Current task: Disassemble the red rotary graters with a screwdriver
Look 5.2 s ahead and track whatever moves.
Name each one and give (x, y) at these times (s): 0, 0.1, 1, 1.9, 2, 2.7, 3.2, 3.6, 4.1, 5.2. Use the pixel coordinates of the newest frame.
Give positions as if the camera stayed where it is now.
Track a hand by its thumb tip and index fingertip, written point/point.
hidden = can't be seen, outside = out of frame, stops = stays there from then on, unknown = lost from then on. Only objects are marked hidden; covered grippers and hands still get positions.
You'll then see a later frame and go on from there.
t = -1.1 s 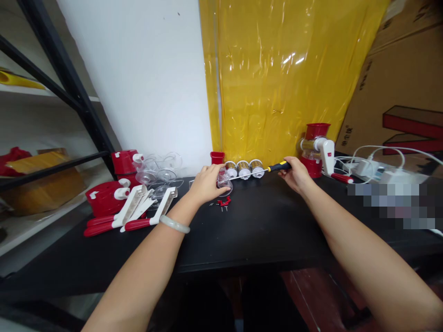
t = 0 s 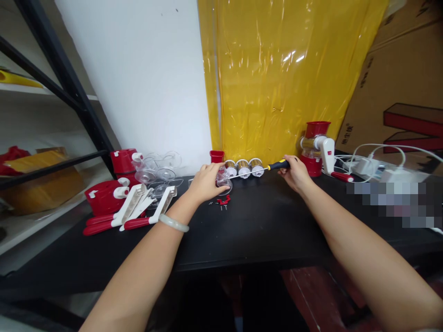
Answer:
right hand: (282, 154)/(286, 159) (284, 156)/(287, 158) (285, 160)/(287, 157) (286, 160)/(288, 156) (285, 154)/(287, 157) (286, 161)/(287, 156) (287, 163)/(288, 156) (286, 154)/(288, 157) (282, 157)/(287, 156) (292, 150)/(286, 152)

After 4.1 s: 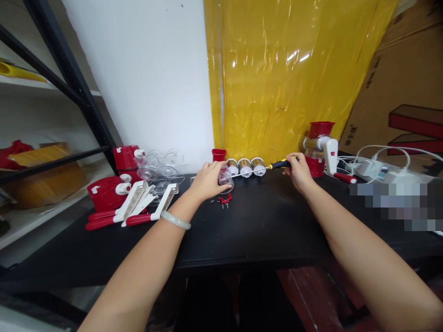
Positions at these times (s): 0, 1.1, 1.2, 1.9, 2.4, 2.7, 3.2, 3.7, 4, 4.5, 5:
right hand: (285, 157)/(290, 157) (296, 150)/(289, 152) (300, 148)/(290, 151) (291, 154)/(291, 158) (294, 159)/(293, 156) (293, 163)/(293, 156) (291, 151)/(294, 155) (295, 154)/(293, 155) (287, 152)/(292, 160) stops

